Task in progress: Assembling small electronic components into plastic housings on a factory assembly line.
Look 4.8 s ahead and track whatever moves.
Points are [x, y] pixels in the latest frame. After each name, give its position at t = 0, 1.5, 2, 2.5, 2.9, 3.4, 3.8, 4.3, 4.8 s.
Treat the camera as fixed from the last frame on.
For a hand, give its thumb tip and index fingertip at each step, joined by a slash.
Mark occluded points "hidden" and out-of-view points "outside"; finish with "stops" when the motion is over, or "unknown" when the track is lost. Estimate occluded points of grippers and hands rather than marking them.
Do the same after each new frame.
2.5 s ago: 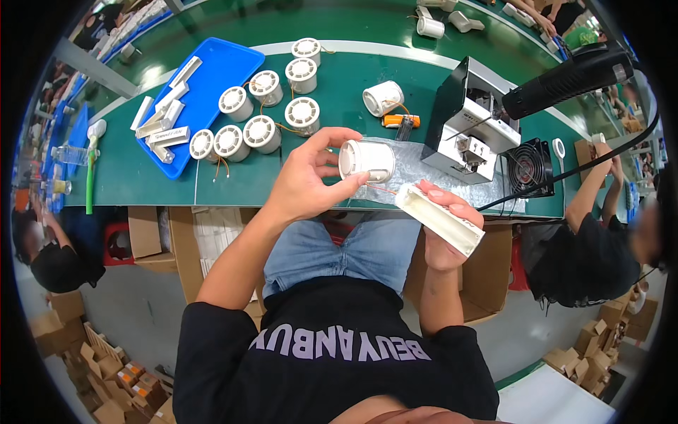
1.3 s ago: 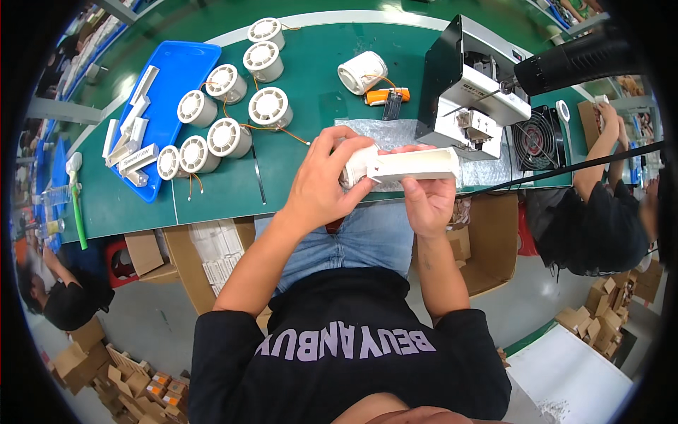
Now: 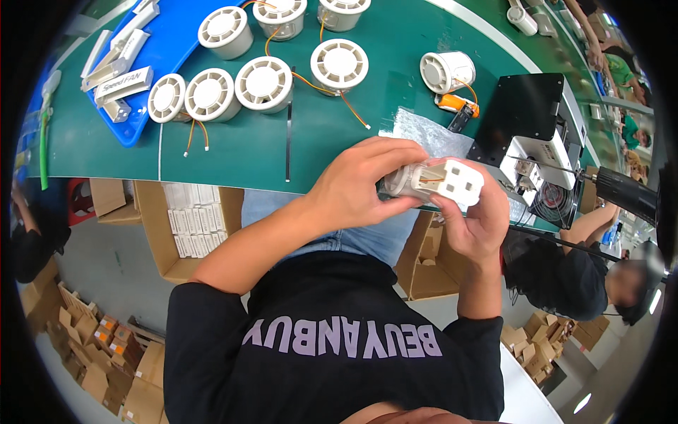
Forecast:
white round fan head with wire: [400, 180] [420, 169] [429, 175] [432, 179] [432, 175] [428, 179] [438, 185] [437, 183] [430, 176]
white plastic handle housing: [445, 181] [464, 187] [469, 182] [469, 185] [469, 174] [463, 176] [472, 186] [472, 186] [465, 180]
black electric screwdriver: [630, 194] [635, 205] [603, 237] [593, 220] [596, 238] [635, 206] [606, 244] [596, 243] [605, 280]
left hand: [416, 201]/[426, 157] [422, 152]/[424, 153] [419, 147]/[418, 152] [420, 148]/[417, 154] stops

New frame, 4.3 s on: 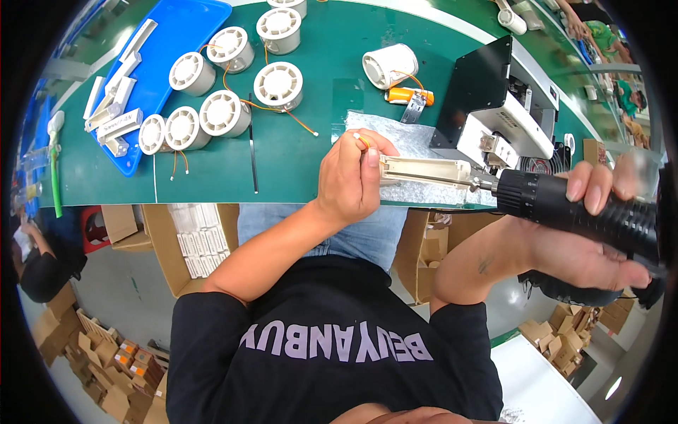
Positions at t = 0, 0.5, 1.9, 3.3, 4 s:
white round fan head with wire: [381, 174] [364, 168] [382, 176] outside outside
white plastic handle housing: [425, 172] [405, 166] [426, 178] outside outside
black electric screwdriver: [577, 207] [596, 250] [578, 206] [608, 133] [608, 133]
white round fan head with wire: [288, 3] [288, 3] [288, 3] outside [130, 220]
white plastic handle housing: [123, 93] [123, 93] [123, 93] [123, 93] [123, 76]
left hand: [377, 149]/[378, 153] [374, 148]/[377, 151] [385, 153]/[381, 157] [327, 3]/outside [120, 217]/[127, 208]

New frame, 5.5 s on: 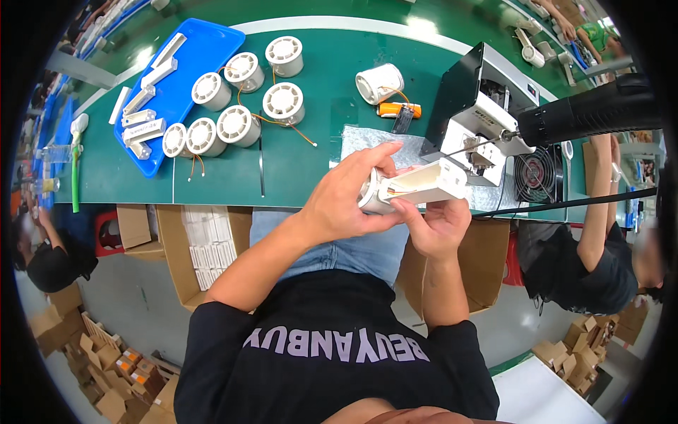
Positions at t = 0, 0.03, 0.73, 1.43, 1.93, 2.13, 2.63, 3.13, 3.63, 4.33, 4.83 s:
black electric screwdriver: [583, 114] [583, 114] [583, 114] [583, 114] [623, 193] [598, 121] [583, 203] [559, 172] [569, 170] [560, 168] [558, 177]
white round fan head with wire: [373, 193] [372, 192] [356, 178] [360, 183] [362, 172] [363, 171] [369, 177] stops
white plastic handle housing: [426, 182] [423, 182] [376, 174] [384, 201] [402, 169] [400, 160] [418, 181] [412, 171] stops
left hand: [400, 215]/[402, 144] [399, 215]/[402, 144] [374, 192]/[373, 159] [356, 173]/[358, 171] [359, 148]/[358, 145] [357, 147]/[360, 150] [397, 188]/[388, 163] [399, 184]/[391, 160] stops
right hand: [395, 202]/[415, 172] [394, 202]/[415, 171] [368, 195]/[380, 168] [405, 204]/[415, 185] [649, 200]/[651, 166] [643, 126]/[637, 99] [654, 287]/[638, 143] [642, 263]/[578, 124] [655, 259]/[618, 112] [643, 242]/[584, 115] [633, 257]/[581, 132]

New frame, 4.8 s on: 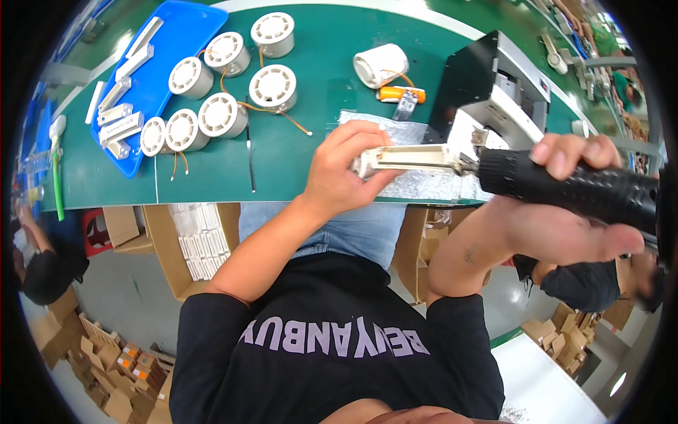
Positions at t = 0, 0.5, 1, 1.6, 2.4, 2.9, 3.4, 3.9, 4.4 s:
black electric screwdriver: [567, 183] [605, 122] [567, 174] [574, 175] [610, 143] [584, 215] [563, 176] [565, 179] [568, 189]
white round fan head with wire: [364, 163] [359, 160] [361, 162] [365, 163] [350, 157] [360, 163] [362, 162] [366, 161] [368, 161]
white plastic handle housing: [413, 157] [406, 160] [408, 155] [415, 157] [393, 161] [404, 166] [408, 161] stops
left hand: [395, 170]/[387, 145] [384, 170]/[381, 141] [397, 168]/[389, 145] [397, 169]/[391, 145] [356, 135]/[362, 140] [352, 135]/[362, 143] [355, 133]/[360, 142] [357, 133]/[363, 142] [362, 135]/[366, 143]

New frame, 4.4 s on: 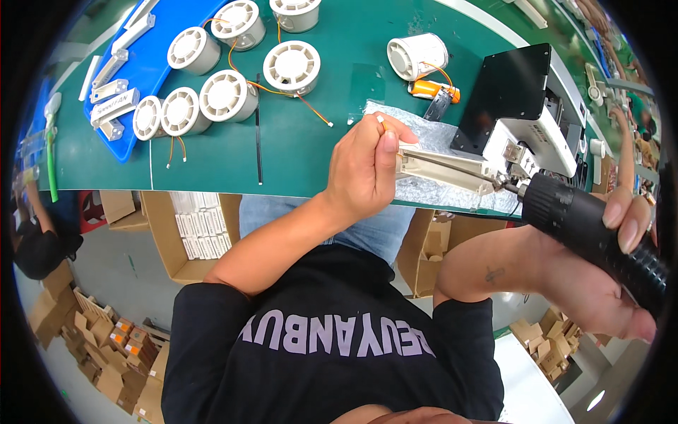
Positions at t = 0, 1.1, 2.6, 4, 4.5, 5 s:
black electric screwdriver: [593, 231] [609, 247] [601, 235] [648, 127] stops
white round fan head with wire: [398, 162] [393, 158] [404, 162] outside stops
white plastic handle housing: [446, 170] [439, 159] [453, 171] outside stops
white round fan head with wire: [296, 11] [296, 11] [296, 11] [74, 83] [123, 198] [338, 236]
white plastic handle housing: [133, 33] [133, 33] [133, 33] hidden [121, 18] [474, 131]
left hand: [395, 134]/[397, 141] [390, 132]/[395, 139] [399, 137]/[400, 141] [80, 92]/[82, 61] [109, 197]/[117, 163] [345, 195]/[373, 198]

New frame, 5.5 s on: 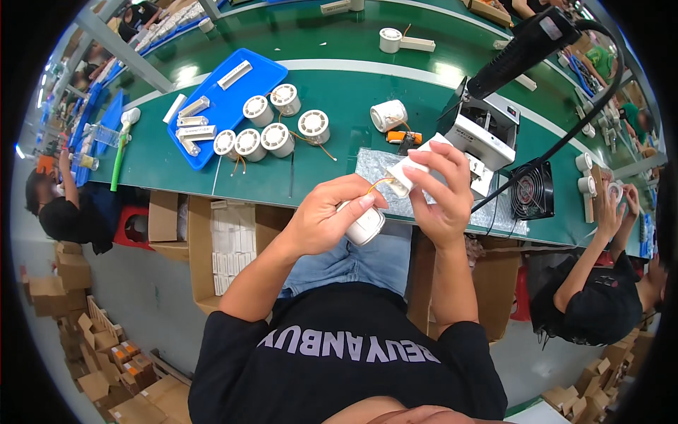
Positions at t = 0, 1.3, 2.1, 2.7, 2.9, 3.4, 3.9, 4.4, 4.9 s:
black electric screwdriver: [521, 53] [521, 53] [521, 53] [521, 53] [521, 53] [554, 86] [549, 97] [495, 120] [487, 125]
white round fan head with wire: [362, 223] [370, 190] [369, 180] [371, 188] [368, 184] [376, 184] [381, 182] stops
white plastic handle housing: [417, 165] [389, 181] [389, 174] [398, 184] [398, 181] [399, 171] [403, 172] stops
left hand: [372, 198]/[382, 207] [391, 212]/[387, 176] [382, 211]/[376, 168] [373, 185]/[376, 187] [378, 185]/[381, 185] [371, 168]/[376, 173] [373, 168]/[379, 169] [378, 169]/[383, 170] [383, 173]/[384, 174]
right hand: [412, 182]/[407, 168] [398, 207]/[412, 179] [393, 199]/[399, 176] [385, 204]/[396, 180] [389, 202]/[399, 177] [529, 88]/[575, 80] [571, 84]/[580, 74] [594, 134]/[543, 86] [559, 112]/[527, 79]

